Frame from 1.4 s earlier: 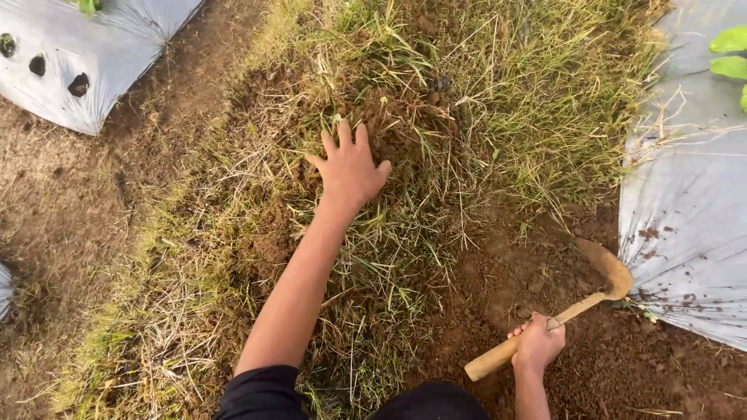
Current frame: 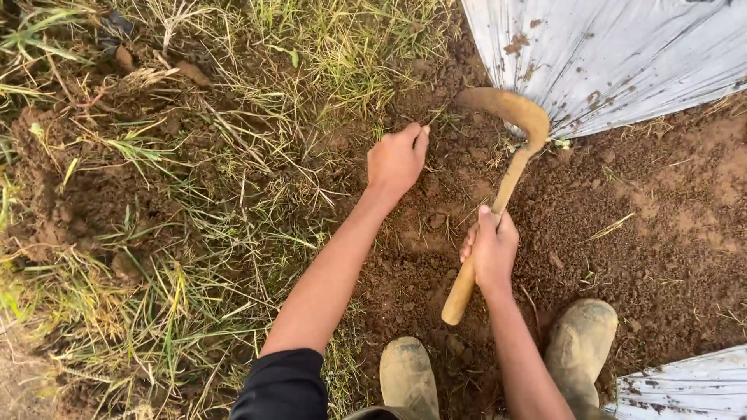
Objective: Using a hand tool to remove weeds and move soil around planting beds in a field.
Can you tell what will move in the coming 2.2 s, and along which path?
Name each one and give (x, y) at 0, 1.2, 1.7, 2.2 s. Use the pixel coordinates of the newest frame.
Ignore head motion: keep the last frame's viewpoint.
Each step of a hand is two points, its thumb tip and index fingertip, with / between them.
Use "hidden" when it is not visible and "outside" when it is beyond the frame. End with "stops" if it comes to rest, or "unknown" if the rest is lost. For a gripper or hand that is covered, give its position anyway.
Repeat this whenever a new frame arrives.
curved sickle with wooden handle: (510, 181) (504, 174) (512, 183) (491, 173)
left hand: (427, 136)/(424, 145) (415, 133)/(409, 158) (417, 144)/(410, 168) (417, 147)/(409, 171)
right hand: (485, 210)/(473, 218) (477, 217)/(467, 217) (476, 227)/(466, 225) (460, 213)/(455, 213)

